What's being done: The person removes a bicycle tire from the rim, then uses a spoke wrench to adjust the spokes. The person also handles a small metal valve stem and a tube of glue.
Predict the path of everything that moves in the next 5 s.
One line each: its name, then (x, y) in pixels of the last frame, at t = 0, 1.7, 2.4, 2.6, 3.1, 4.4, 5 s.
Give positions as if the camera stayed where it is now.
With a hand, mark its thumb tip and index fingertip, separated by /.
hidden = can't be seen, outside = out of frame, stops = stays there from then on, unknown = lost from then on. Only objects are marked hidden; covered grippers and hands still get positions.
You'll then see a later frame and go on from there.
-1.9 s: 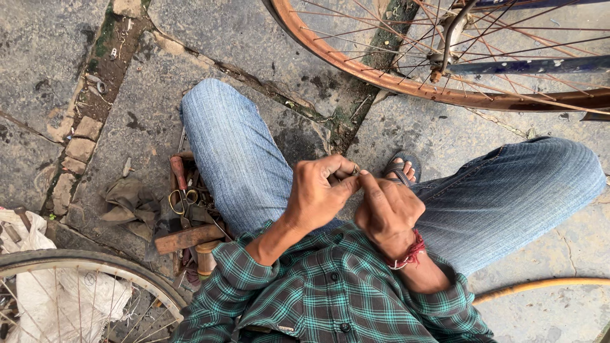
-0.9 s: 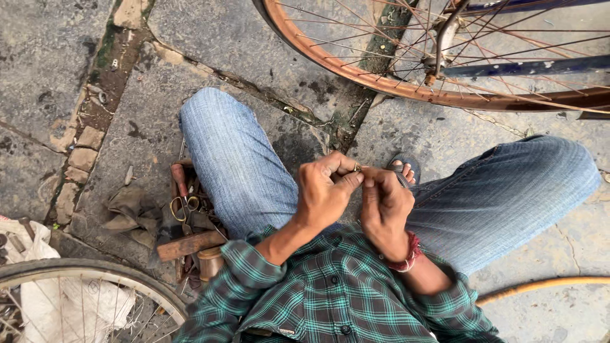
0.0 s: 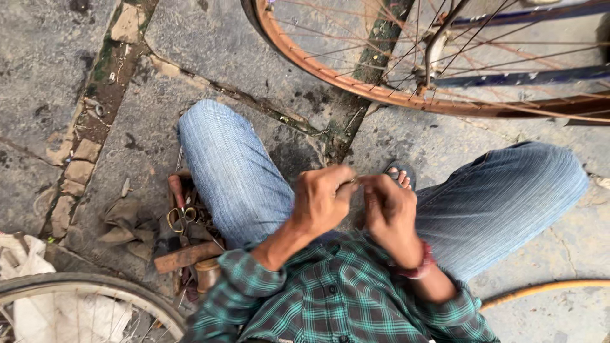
yellow and red glue tube: hidden (383, 248) (333, 216) (321, 209) (293, 191) (328, 203) (337, 209)
small metal valve stem: (355, 180) hidden (371, 166) (372, 169) hidden (343, 151) (355, 160)
left hand: (354, 182)/(353, 180) (454, 323)/(476, 290) (372, 173)/(370, 160) (374, 176)/(372, 162) (361, 177)/(364, 163) (337, 154)/(342, 145) (349, 160)/(354, 152)
right hand: (369, 187)/(361, 178) (386, 160)/(383, 150) (383, 178)/(380, 171) (381, 178)/(379, 173) (381, 182)/(377, 174) (376, 182)/(375, 177) (371, 180)/(371, 176)

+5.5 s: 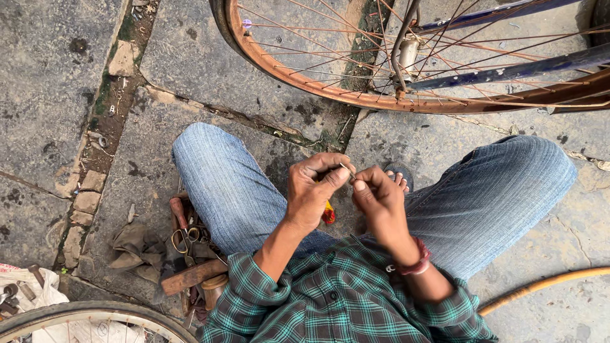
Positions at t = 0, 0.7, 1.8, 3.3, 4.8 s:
small metal valve stem: (345, 169) (342, 164) (348, 190) (313, 210) hidden
left hand: (346, 171)/(349, 166) (335, 164)/(337, 155) (349, 182)/(346, 182) (283, 233)/(278, 211) (326, 210)/(314, 211)
right hand: (357, 183)/(355, 185) (360, 184)/(359, 178) (348, 194)/(343, 203) (322, 219)/(319, 229) (329, 220)/(329, 226)

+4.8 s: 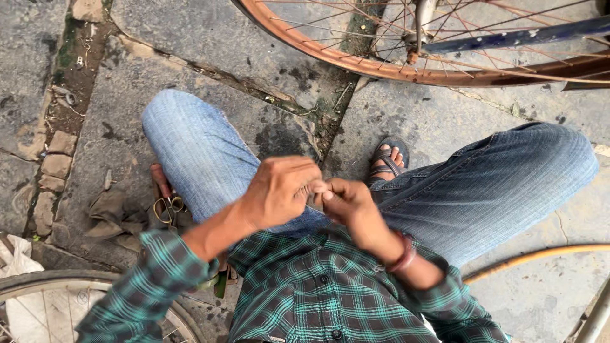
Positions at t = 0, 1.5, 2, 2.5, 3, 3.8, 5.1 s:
small metal valve stem: hidden (411, 167) (402, 161) (400, 160) (401, 153) hidden hidden
left hand: (324, 183)/(310, 184) (349, 115)/(353, 111) (356, 96)/(352, 103) (358, 108)/(357, 106) (386, 115)/(385, 118) (363, 163)/(351, 166) (307, 117)/(316, 116)
right hand: (325, 194)/(324, 200) (427, 171)/(422, 159) (415, 172)/(412, 165) (416, 170)/(412, 164) (412, 158)/(409, 151) (366, 168)/(364, 171) (375, 157)/(369, 156)

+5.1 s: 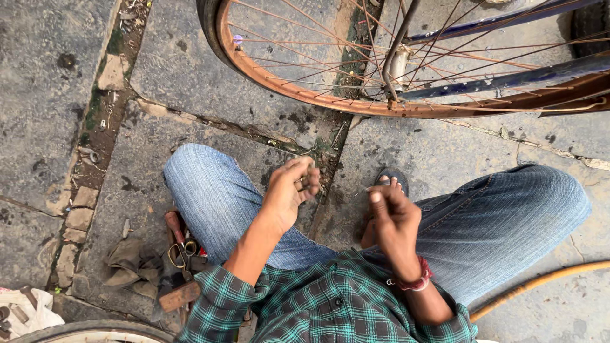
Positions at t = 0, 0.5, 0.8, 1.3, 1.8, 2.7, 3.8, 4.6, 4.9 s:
small metal valve stem: hidden (339, 187) (343, 191) (346, 196) (347, 197) (346, 195) (330, 180) (339, 186) (349, 194)
left hand: (306, 162)/(315, 160) (334, 190)/(337, 184) (337, 194)/(337, 188) (340, 199)/(341, 193) (342, 199)/(342, 196) (346, 200)/(354, 187) (326, 181)/(328, 170) (334, 185)/(336, 178) (347, 195)/(352, 186)
right hand: (371, 194)/(366, 193) (364, 202)/(363, 195) (364, 204)/(361, 198) (361, 205)/(359, 199) (362, 203)/(360, 198) (358, 208)/(350, 214) (356, 211)/(348, 206) (356, 210)/(348, 203) (359, 207)/(352, 203)

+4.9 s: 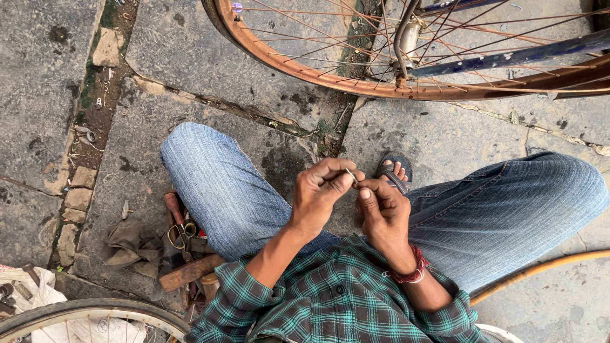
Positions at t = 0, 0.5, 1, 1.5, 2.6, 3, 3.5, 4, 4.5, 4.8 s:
small metal valve stem: (352, 175) (334, 180) (334, 168) (340, 172) (315, 153) (341, 169) (342, 171) (352, 182) (327, 161) (338, 167)
left hand: (350, 176)/(355, 167) (338, 180)/(339, 169) (327, 165)/(332, 155) (334, 169)/(340, 162) (317, 157)/(320, 147) (332, 163)/(336, 158) (333, 163)/(336, 159) (348, 178)/(351, 168) (324, 160)/(328, 152) (332, 164)/(337, 159)
right hand: (362, 189)/(355, 185) (361, 208)/(345, 195) (355, 196)/(354, 187) (356, 194)/(354, 185) (368, 189)/(362, 187) (364, 191)/(360, 186) (362, 190)/(359, 184) (359, 190)/(360, 186) (364, 189)/(360, 189) (364, 192)/(363, 188)

